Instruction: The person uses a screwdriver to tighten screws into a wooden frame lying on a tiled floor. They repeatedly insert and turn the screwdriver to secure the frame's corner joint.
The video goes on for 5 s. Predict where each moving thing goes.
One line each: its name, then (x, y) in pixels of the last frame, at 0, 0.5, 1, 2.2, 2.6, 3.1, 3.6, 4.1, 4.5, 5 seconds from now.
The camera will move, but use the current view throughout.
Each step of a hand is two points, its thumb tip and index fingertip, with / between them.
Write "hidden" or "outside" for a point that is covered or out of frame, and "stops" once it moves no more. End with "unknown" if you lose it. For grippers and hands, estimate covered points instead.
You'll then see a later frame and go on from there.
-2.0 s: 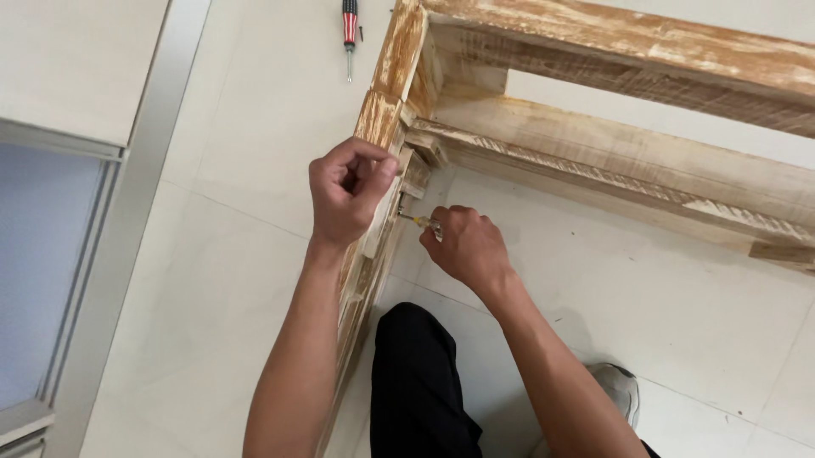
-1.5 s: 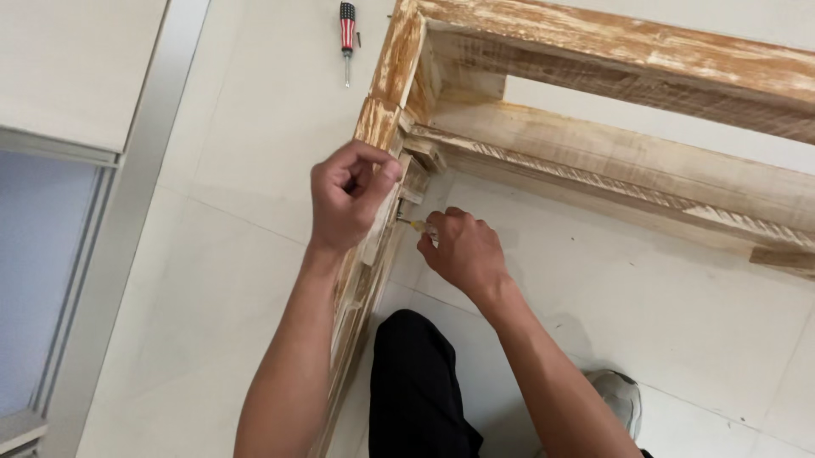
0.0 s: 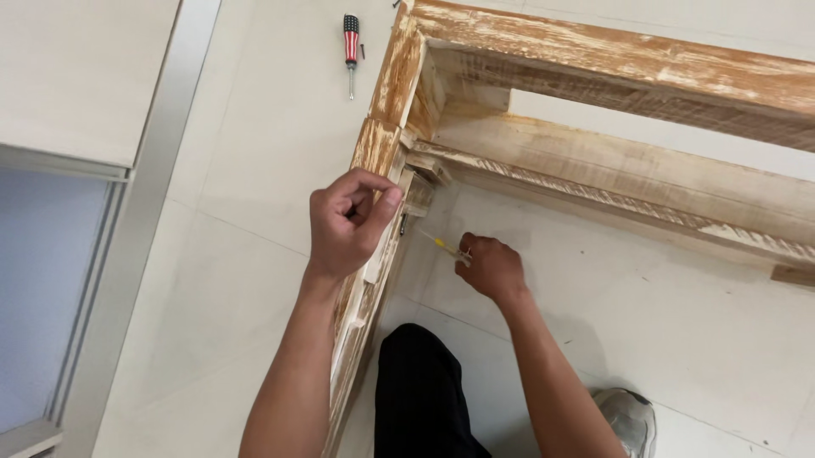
screwdriver with clear handle and yellow collar: (448, 248) (438, 253) (431, 250) (438, 244) (436, 243) (444, 247) (432, 249) (442, 247) (437, 244) (461, 250)
left hand: (400, 181)/(399, 188) (404, 190)/(404, 194) (402, 201)/(401, 203) (400, 196)/(399, 198) (392, 181)/(392, 187) (402, 191)/(400, 195) (404, 197)/(403, 200) (400, 194)/(399, 198) (396, 192)/(395, 197) (403, 185)/(402, 188)
right hand: (459, 254)/(466, 246) (443, 265)/(450, 256) (439, 271)/(446, 259) (453, 251)/(453, 240) (455, 252)/(457, 243) (453, 266)/(458, 257) (445, 272)/(452, 258) (460, 262)/(466, 251) (451, 256)/(454, 248) (464, 258)/(470, 251)

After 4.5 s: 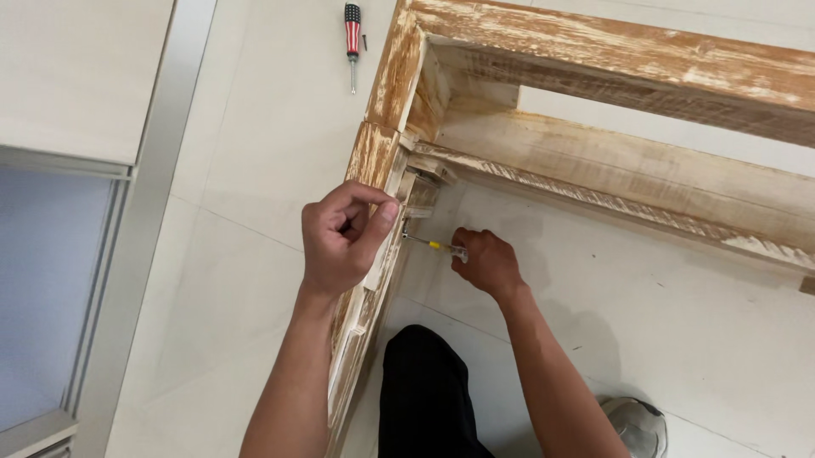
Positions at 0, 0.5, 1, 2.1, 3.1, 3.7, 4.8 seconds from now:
screwdriver with clear handle and yellow collar: (441, 247) (465, 256) (435, 255) (435, 249) (436, 242) (454, 250) (433, 248)
right hand: (456, 259)/(458, 250) (468, 264)/(474, 257) (448, 273)/(458, 262) (458, 271)/(462, 255) (448, 254)/(447, 241) (462, 267)/(469, 259) (456, 270)/(461, 254)

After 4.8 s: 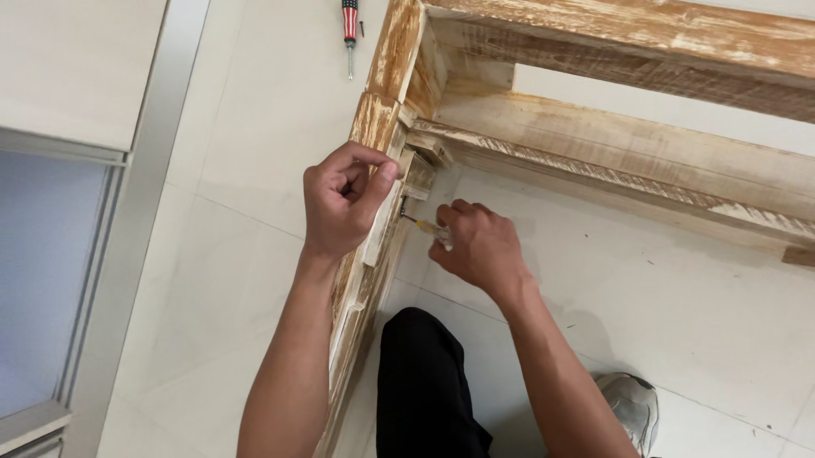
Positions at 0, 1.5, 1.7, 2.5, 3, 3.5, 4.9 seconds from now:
screwdriver with clear handle and yellow collar: (429, 228) (464, 231) (449, 225) (430, 229) stops

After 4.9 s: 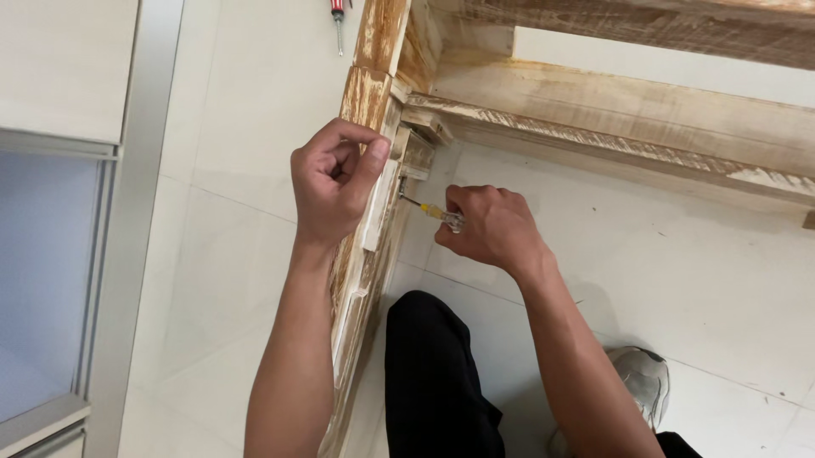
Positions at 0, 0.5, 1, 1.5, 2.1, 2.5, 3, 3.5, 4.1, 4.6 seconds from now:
right hand: (447, 228)/(454, 217) (457, 226)/(462, 214) (462, 224)/(467, 214) (463, 219)/(464, 210) (459, 217)/(458, 207) (454, 216)/(453, 205) (447, 213)/(446, 205) (449, 215)/(446, 207) (462, 218)/(465, 207) (456, 224)/(473, 230)

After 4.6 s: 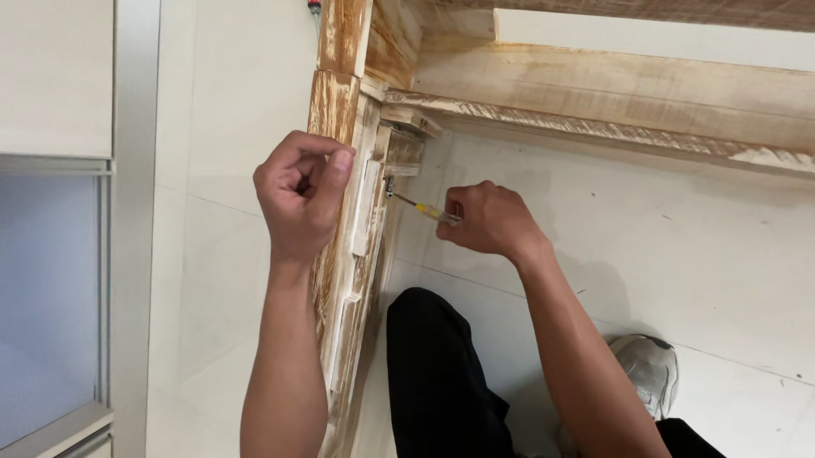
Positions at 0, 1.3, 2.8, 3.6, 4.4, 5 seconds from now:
screwdriver with clear handle and yellow collar: (429, 211) (425, 205) (423, 201) (447, 211) (430, 210) (425, 204)
right hand: (444, 223)/(463, 228) (454, 221)/(458, 208) (443, 208)/(439, 197) (447, 224)/(456, 214) (444, 231)/(458, 219) (444, 218)/(453, 202)

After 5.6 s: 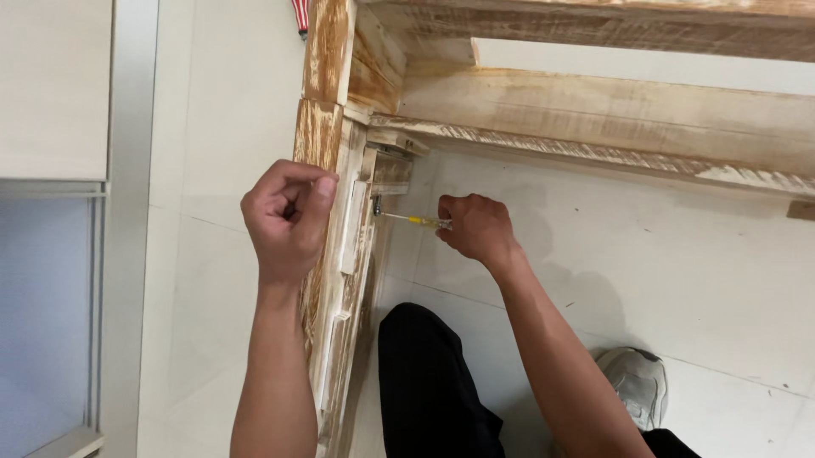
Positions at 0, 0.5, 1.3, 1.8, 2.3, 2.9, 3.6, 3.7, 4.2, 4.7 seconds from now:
screwdriver with clear handle and yellow collar: (422, 221) (415, 216) (425, 231) (406, 237) (403, 240) (391, 227) (414, 219) (416, 219) (414, 215) (409, 218)
right hand: (449, 233)/(451, 221) (429, 228)/(431, 215) (435, 249)/(438, 243) (421, 257)/(433, 247) (410, 247)/(409, 232) (405, 240)/(407, 226) (433, 237)/(438, 224) (434, 235)/(439, 222) (428, 228)/(429, 215) (427, 226)/(423, 213)

